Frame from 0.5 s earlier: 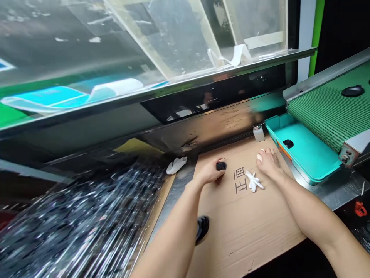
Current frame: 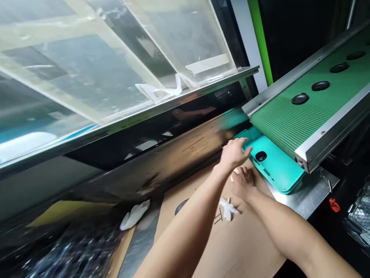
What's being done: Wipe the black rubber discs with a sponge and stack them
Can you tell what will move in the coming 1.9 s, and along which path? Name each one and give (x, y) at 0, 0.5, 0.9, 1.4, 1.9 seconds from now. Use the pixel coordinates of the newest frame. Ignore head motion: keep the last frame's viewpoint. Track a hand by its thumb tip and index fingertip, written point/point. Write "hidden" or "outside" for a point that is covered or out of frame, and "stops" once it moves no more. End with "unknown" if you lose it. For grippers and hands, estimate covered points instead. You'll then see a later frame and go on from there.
black rubber disc: (261, 156) (256, 143) (210, 196) (209, 200) (207, 198)
small pale sponge: (234, 175) (231, 175) (228, 175) (208, 188) (203, 190)
left hand: (251, 148)/(248, 140) (262, 150)/(258, 138) (201, 197)/(209, 187) (201, 195)/(202, 192) (198, 193)/(208, 186)
right hand: (232, 181)/(233, 177) (233, 177)/(233, 173) (226, 180)/(225, 174) (212, 199)/(206, 194) (206, 202)/(202, 197)

